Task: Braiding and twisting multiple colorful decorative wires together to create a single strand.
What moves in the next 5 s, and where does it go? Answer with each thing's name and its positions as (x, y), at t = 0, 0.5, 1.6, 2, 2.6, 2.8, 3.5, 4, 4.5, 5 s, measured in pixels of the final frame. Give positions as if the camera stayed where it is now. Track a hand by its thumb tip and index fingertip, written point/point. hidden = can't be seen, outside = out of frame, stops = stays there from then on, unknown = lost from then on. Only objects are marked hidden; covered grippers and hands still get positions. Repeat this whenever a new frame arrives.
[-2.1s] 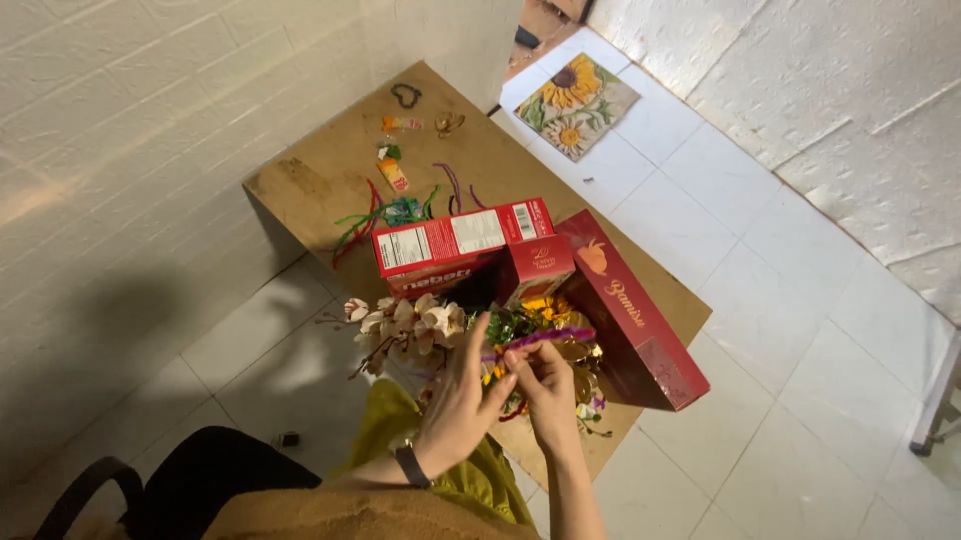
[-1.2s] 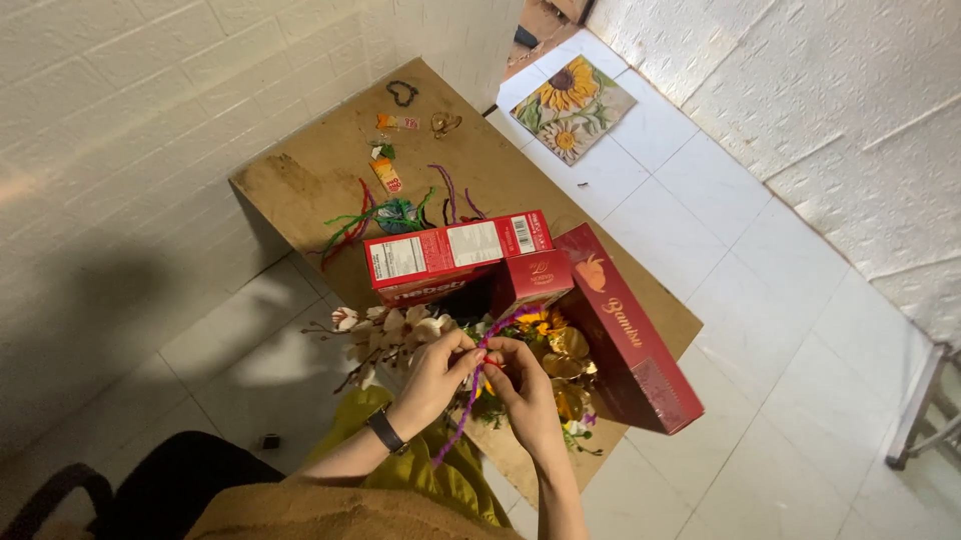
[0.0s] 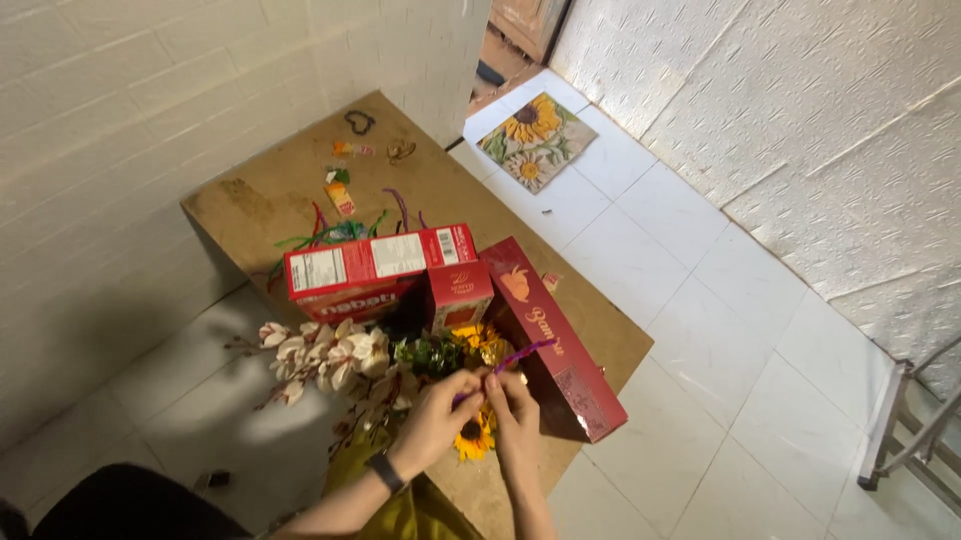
purple and red pipe cleaner braid: (495, 369) (474, 378) (386, 353) (378, 346) (385, 372) (403, 381) (449, 390) (458, 362) (436, 369) (461, 362)
left hand: (481, 401)/(486, 391) (462, 411)/(468, 410) (368, 385)/(367, 382) (351, 392)/(355, 385) (387, 398)/(386, 402) (414, 400)/(416, 404) (453, 405)/(453, 405) (458, 381)/(460, 377) (403, 349)/(408, 347) (427, 364)/(424, 360)
right hand: (492, 384)/(480, 381) (478, 384)/(461, 382) (386, 361)/(384, 362) (372, 361)/(369, 360) (390, 406)/(388, 381) (410, 414)/(411, 385) (481, 435)/(483, 424) (460, 398)/(468, 374) (427, 366)/(411, 387) (451, 378)/(448, 377)

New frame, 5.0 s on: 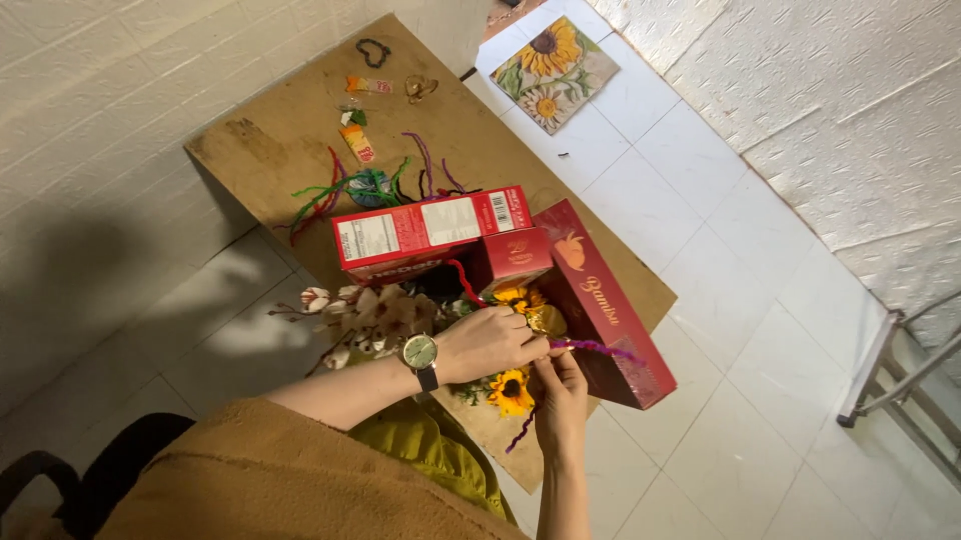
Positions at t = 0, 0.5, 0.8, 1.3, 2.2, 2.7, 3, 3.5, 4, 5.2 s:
purple and red pipe cleaner braid: (559, 345) (601, 362) (595, 372) (536, 365) (524, 343) (560, 312) (563, 342) (506, 362) (512, 371) (463, 309)
left hand: (528, 349)/(526, 345) (568, 369)/(565, 368) (573, 409)/(580, 397) (530, 386)/(524, 372) (515, 362)/(515, 359) (560, 328)/(565, 327) (547, 363)/(555, 350) (475, 389)/(489, 354) (479, 385)/(478, 385) unknown
right hand: (543, 359)/(539, 357) (594, 369)/(594, 372) (601, 379)/(599, 379) (534, 397)/(531, 386) (528, 372)/(534, 368) (554, 368)/(556, 356) (560, 387)/(579, 355) (502, 383)/(509, 394) (516, 385)/(518, 386) (465, 342)/(462, 344)

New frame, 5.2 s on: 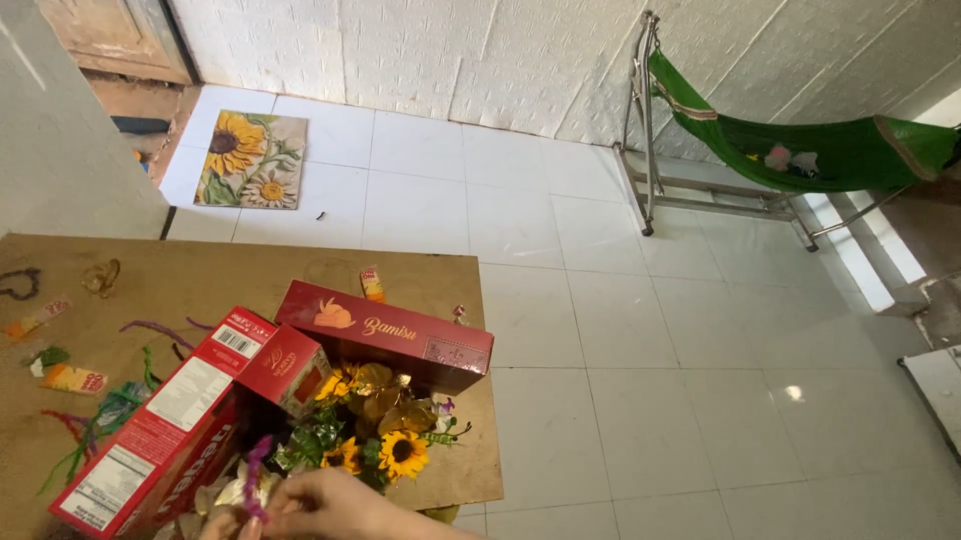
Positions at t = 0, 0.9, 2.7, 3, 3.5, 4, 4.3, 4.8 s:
purple and red pipe cleaner braid: (252, 495) (259, 503) outside (276, 481) (399, 395) (385, 429) (341, 448) (261, 464)
right hand: (279, 524)/(280, 525) (298, 513)/(299, 499) unknown

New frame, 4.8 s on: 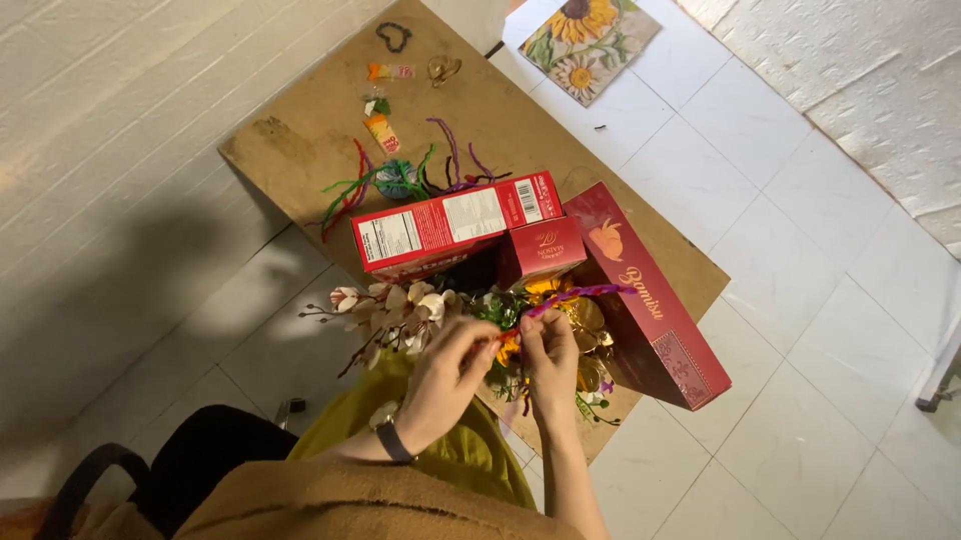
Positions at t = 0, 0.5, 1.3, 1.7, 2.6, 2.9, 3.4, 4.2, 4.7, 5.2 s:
purple and red pipe cleaner braid: (535, 310) (495, 333) (537, 361) (523, 358) (558, 385) (581, 374) (612, 353) (587, 350) (560, 272) (597, 311)
left hand: (494, 348)/(496, 338) (494, 336)/(492, 343) (544, 385)/(542, 385) (530, 376)/(531, 376) (519, 398)/(550, 359) (533, 395)/(536, 392) (569, 397)/(577, 387) (586, 369)/(586, 373) (561, 286)/(564, 286) (569, 337)/(578, 306)
right hand: (524, 322)/(526, 321) (480, 361)/(493, 339) (558, 399)/(558, 384) (548, 412)/(546, 397) (538, 397)/(540, 400) (561, 377)/(560, 382) (601, 362)/(597, 365) (599, 383)/(598, 353) (575, 330)/(577, 307) (584, 320)/(581, 325)

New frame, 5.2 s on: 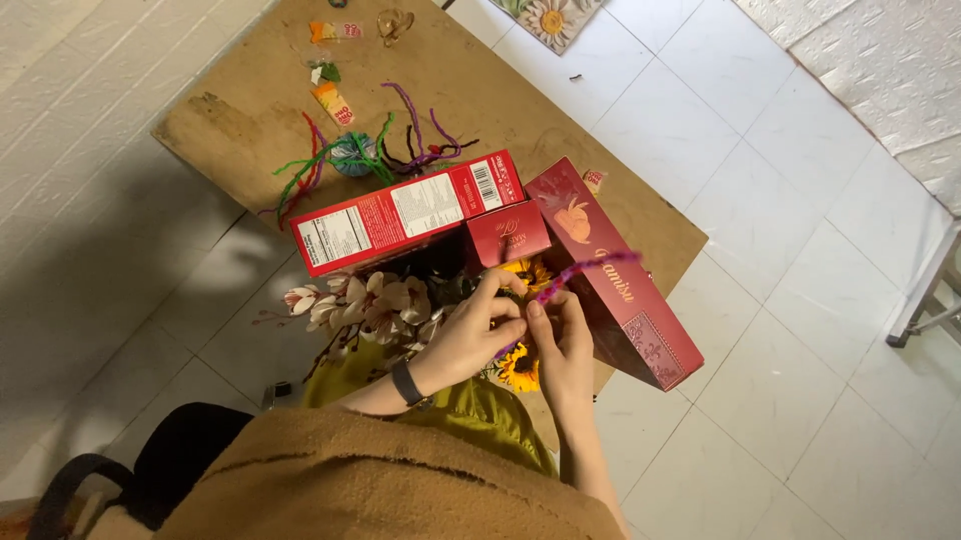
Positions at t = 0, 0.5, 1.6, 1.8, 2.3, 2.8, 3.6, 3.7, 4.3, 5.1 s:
purple and red pipe cleaner braid: (547, 295) (537, 340) (555, 366) (550, 356) (584, 352) (585, 352) (527, 382) (522, 377) (579, 334) (552, 362)
left hand: (518, 324)/(526, 292) (502, 363)/(521, 329) (549, 396)/(537, 374) (554, 375)/(552, 376) (586, 366)/(584, 365) (588, 353)/(583, 352) (516, 416)/(524, 393) (510, 408)/(516, 390) (546, 379)/(549, 374) (541, 374)/(536, 375)
right hand: (534, 305)/(533, 308) (521, 354)/(523, 356) (548, 394)/(547, 376) (559, 406)/(567, 372) (597, 386)/(602, 372) (582, 395)/(587, 393) (531, 400)/(531, 406) (519, 400)/(521, 401) (576, 347)/(576, 349) (546, 376)/(542, 369)

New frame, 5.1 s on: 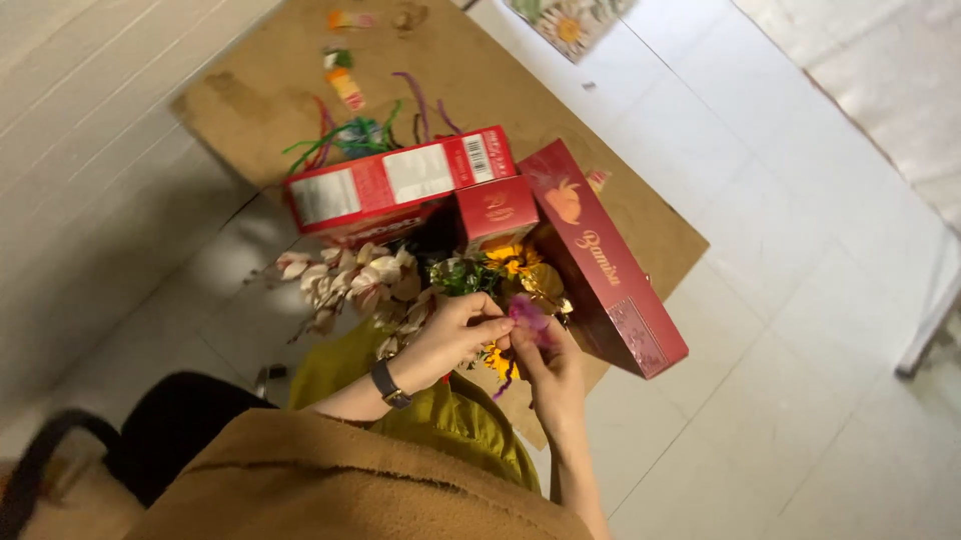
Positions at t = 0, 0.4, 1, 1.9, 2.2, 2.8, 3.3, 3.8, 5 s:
purple and red pipe cleaner braid: (522, 318) (443, 349) (467, 365) (478, 300) (465, 302) (484, 317) (498, 352) (506, 324) (455, 332)
left hand: (509, 327)/(505, 331) (440, 368)/(444, 363) (466, 414)/(469, 415) (461, 323)/(464, 329) (461, 312)/(464, 318) (490, 334)/(494, 337) (497, 380)/(504, 351) (483, 349)/(480, 344) (454, 356)/(460, 359)
right hand: (514, 331)/(512, 326) (449, 368)/(458, 342) (471, 333)/(466, 336) (525, 253)/(520, 258) (477, 323)/(471, 320) (485, 392)/(490, 370) (508, 375)/(501, 347) (499, 338)/(496, 341) (465, 355)/(455, 339)

